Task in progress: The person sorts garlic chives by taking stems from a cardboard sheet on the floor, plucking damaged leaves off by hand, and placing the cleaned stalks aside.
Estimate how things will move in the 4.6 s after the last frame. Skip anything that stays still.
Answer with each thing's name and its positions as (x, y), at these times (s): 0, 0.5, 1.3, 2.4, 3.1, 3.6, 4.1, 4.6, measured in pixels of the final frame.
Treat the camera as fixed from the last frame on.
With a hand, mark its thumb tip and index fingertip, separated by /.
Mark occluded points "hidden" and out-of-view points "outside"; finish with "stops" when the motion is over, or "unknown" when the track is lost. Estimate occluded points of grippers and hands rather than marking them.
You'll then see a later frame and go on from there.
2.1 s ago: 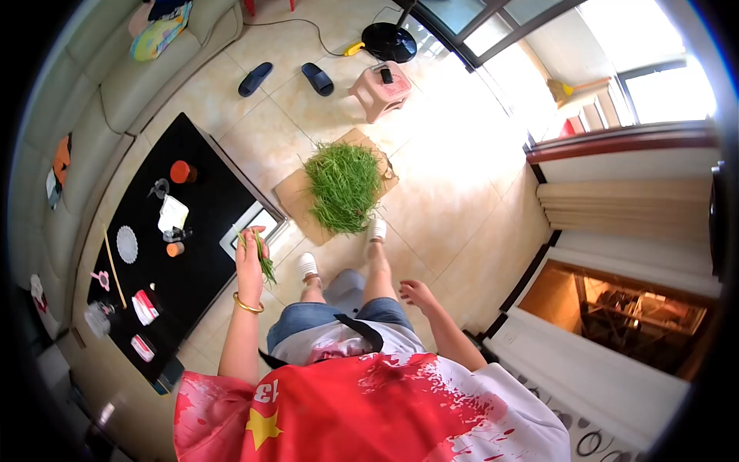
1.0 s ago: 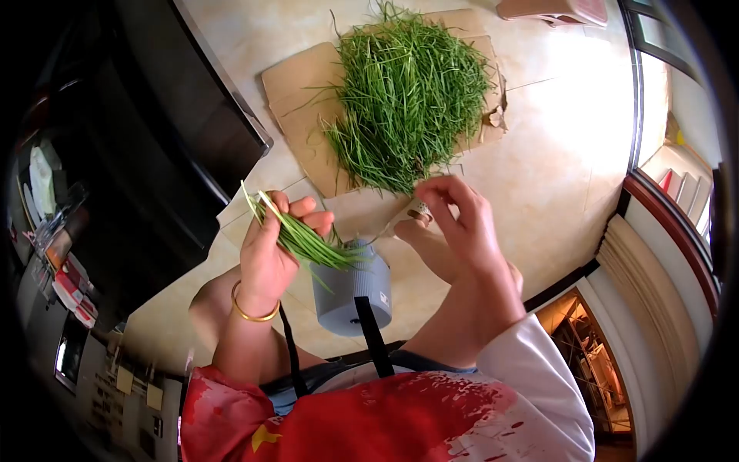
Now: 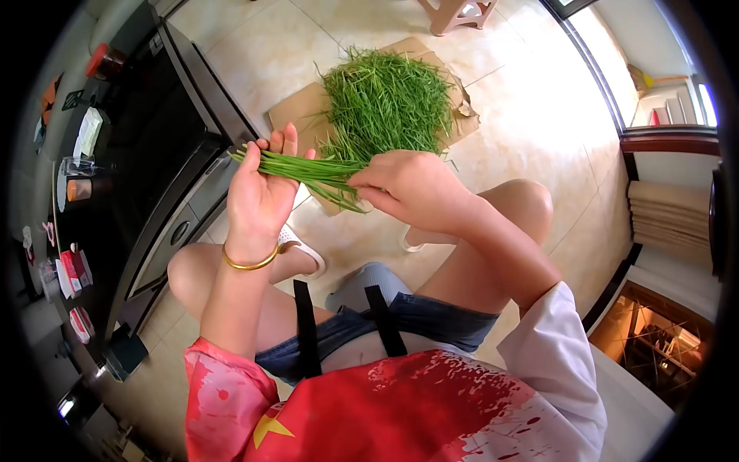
bunch of garlic chives: (298, 169) (286, 172) (282, 177) (229, 206) (224, 179) (235, 172) (256, 157) (265, 156)
left hand: (251, 142)/(262, 143) (236, 149)/(248, 151) (238, 150)/(256, 153) (190, 171)/(211, 173) (199, 162)/(214, 171) (207, 157)/(226, 168) (228, 141)/(246, 155) (239, 138)/(257, 152)
right hand: (369, 196)/(363, 187) (322, 203)/(319, 190) (320, 202)/(321, 193) (353, 199)/(351, 190) (326, 167)/(337, 148) (329, 112)/(339, 106) (336, 121)/(343, 115) (340, 126)/(350, 111)

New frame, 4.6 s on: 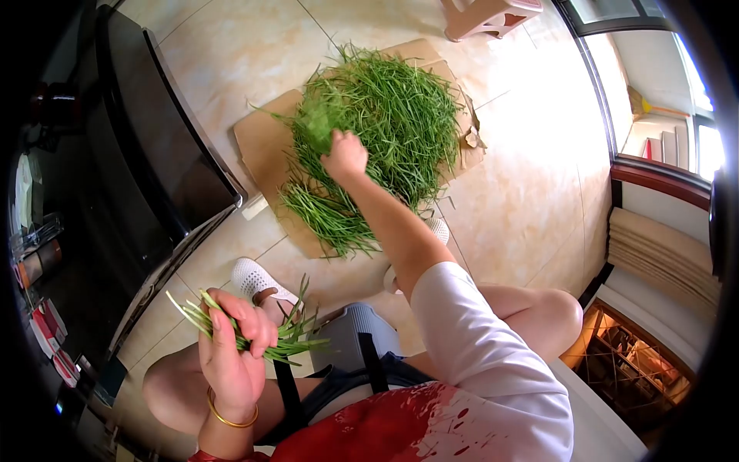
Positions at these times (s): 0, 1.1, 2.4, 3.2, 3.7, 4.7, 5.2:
bunch of garlic chives: (254, 335) (235, 351) (262, 402) (307, 433) (291, 423) (252, 384) (278, 393)
bunch of garlic chives: (318, 127) (327, 151) (379, 244) (464, 381) (435, 397) (451, 400) (446, 387)
left hand: (207, 310)/(237, 317) (203, 319)/(232, 329) (222, 369)/(247, 368) (205, 405)/(226, 431) (188, 379)/(210, 413) (144, 339)/(154, 373) (181, 363)/(207, 369)
right hand: (325, 157)/(339, 137) (323, 144)/(339, 138) (392, 202)/(351, 185) (445, 379)/(437, 349) (391, 418)/(379, 394) (407, 425)/(397, 395) (437, 387)/(398, 359)

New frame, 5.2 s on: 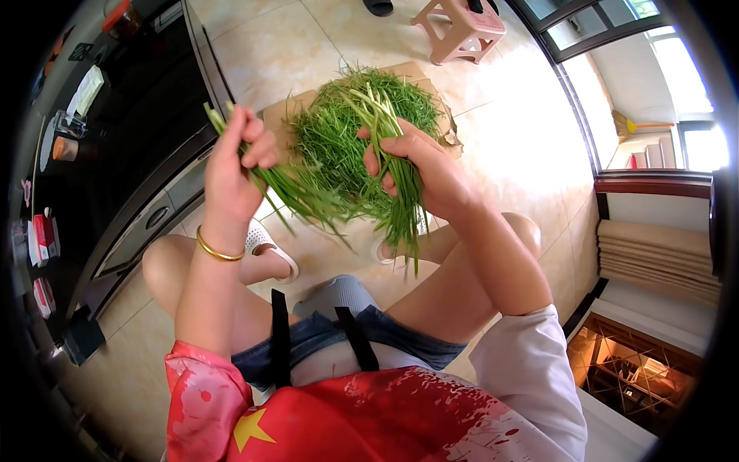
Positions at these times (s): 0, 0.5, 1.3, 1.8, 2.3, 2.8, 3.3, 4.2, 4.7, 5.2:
bunch of garlic chives: (275, 176) (307, 177) (313, 183) (320, 172) (311, 178) (321, 186) (317, 188) (305, 175) (289, 159) (313, 179)
bunch of garlic chives: (400, 171) (378, 179) (385, 183) (386, 181) (397, 179) (390, 184) (386, 185) (382, 178) (432, 141) (392, 173)
left hand: (235, 109)/(248, 119) (339, 151)/(335, 154) (346, 148)/(341, 152) (343, 137)/(339, 145) (323, 125)/(317, 126) (330, 132)/(342, 136) (323, 129)/(336, 136) (311, 124)/(324, 124) (302, 119)/(310, 127) (348, 165)/(335, 168)
right hand: (386, 141)/(363, 135) (352, 154)/(344, 157) (356, 160)/(357, 157) (357, 162)/(362, 158) (371, 146)/(369, 147) (359, 156)/(356, 153) (359, 154)/(353, 148) (369, 141)/(358, 140) (415, 108)/(409, 105) (360, 168)/(368, 165)

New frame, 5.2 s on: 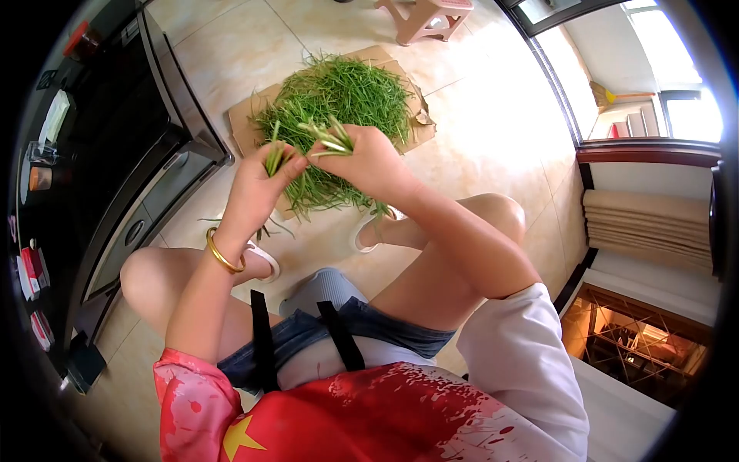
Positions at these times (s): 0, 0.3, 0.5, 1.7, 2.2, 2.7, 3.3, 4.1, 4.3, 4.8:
bunch of garlic chives: (270, 176) (270, 186) (265, 189) (271, 189) (273, 187) (242, 188) (262, 180) (282, 189) (277, 191) (284, 196)
bunch of garlic chives: (352, 159) (421, 108) (412, 118) (341, 177) (344, 171) (362, 164) (342, 171) (346, 154) (399, 127) (341, 187)
left hand: (304, 157)/(292, 161) (299, 153)/(304, 163) (286, 144)/(299, 154) (261, 131)/(280, 129) (251, 128)/(269, 122) (223, 115)/(238, 119) (258, 121)/(266, 120) (294, 135)/(305, 129) (281, 129)/(291, 121) (309, 151)/(313, 148)
right hand: (316, 159)/(326, 154) (387, 79)/(396, 71) (375, 93)/(380, 85) (292, 170)/(300, 174) (298, 159)/(305, 174) (358, 118)/(322, 109) (312, 146)/(299, 146) (309, 137)/(317, 134) (375, 74)/(389, 71) (318, 157)/(302, 161)

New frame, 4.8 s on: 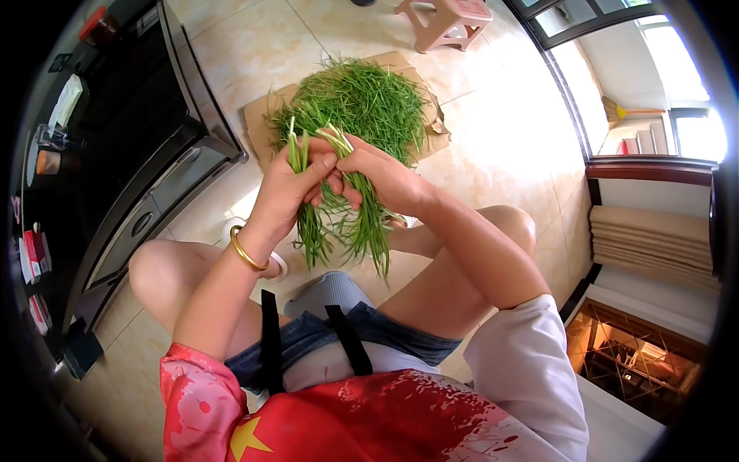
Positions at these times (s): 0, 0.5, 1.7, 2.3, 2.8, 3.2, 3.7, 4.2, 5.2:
bunch of garlic chives: (305, 199) (296, 193) (299, 192) (300, 187) (296, 183) (278, 165) (300, 168) (306, 150) (397, 119)
bunch of garlic chives: (364, 194) (362, 183) (360, 176) (360, 173) (352, 164) (362, 173) (362, 170) (376, 175) (459, 160)
left hand: (334, 156)/(336, 152) (307, 137)/(311, 140) (307, 138)/(309, 145) (323, 145)/(320, 155) (321, 150)/(316, 157) (300, 141)/(296, 145) (329, 147)/(323, 159) (327, 140)/(313, 142) (434, 102)/(429, 95)
right hand: (343, 162)/(325, 165) (345, 148)/(321, 142) (335, 149)/(339, 145) (334, 152)/(345, 148) (337, 162)/(353, 150) (333, 156)/(340, 153) (339, 156)/(351, 149) (351, 154)/(358, 154) (446, 130)/(446, 135)

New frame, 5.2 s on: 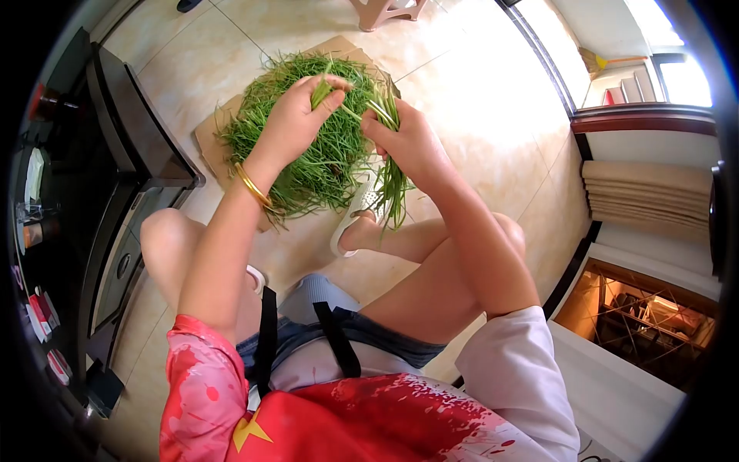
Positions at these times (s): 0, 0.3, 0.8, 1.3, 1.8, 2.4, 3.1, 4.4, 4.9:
bunch of garlic chives: (307, 121) (306, 138) (294, 162) (301, 168) (317, 134) (317, 130) (267, 122) (277, 169) (265, 175)
bunch of garlic chives: (390, 150) (393, 141) (384, 137) (395, 132) (394, 133) (390, 97) (418, 110) (343, 149) (322, 155)
left hand: (344, 92)/(343, 84) (343, 128)/(335, 127) (341, 139)/(329, 158) (333, 119)/(331, 138) (350, 109)/(338, 111) (337, 77)/(345, 74) (226, 64)/(251, 56) (287, 107)/(300, 112) (285, 116)/(290, 120)
right hand: (366, 120)/(372, 124) (372, 131)/(380, 124) (370, 135)/(372, 124) (376, 121)/(381, 110) (374, 111)/(384, 103) (378, 71)/(389, 75) (403, 74)/(407, 73) (334, 107)/(297, 87) (307, 111)/(289, 107)

